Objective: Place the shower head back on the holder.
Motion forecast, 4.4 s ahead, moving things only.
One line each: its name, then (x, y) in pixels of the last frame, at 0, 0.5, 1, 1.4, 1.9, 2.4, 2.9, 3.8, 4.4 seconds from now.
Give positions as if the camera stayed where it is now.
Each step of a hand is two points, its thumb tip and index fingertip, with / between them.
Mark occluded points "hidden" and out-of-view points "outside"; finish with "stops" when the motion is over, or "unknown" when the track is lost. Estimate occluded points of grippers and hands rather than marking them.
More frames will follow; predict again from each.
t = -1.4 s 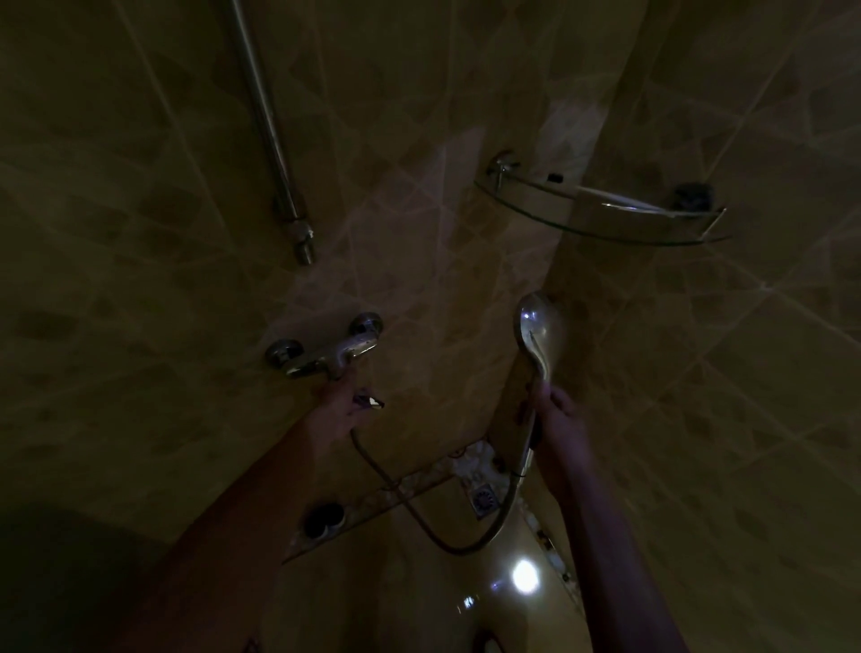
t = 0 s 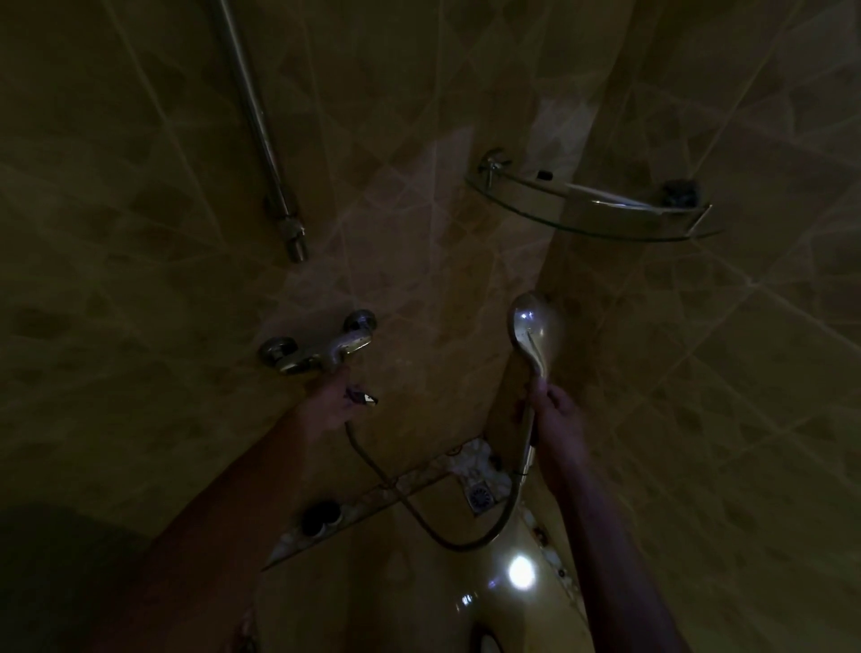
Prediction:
chrome handheld shower head with hose: (537, 355) (528, 354) (509, 351) (492, 357) (415, 265) outside outside hidden hidden
left hand: (347, 366)/(356, 379) (348, 366)/(359, 381) (358, 368)/(357, 373) (346, 375)/(355, 388) (160, 229)/(151, 224) outside outside outside outside
right hand: (538, 376)/(520, 393) (531, 377)/(517, 387) (512, 371)/(496, 383) (497, 372)/(483, 386) (411, 292)/(413, 297) (344, 44)/(344, 60) outside unknown

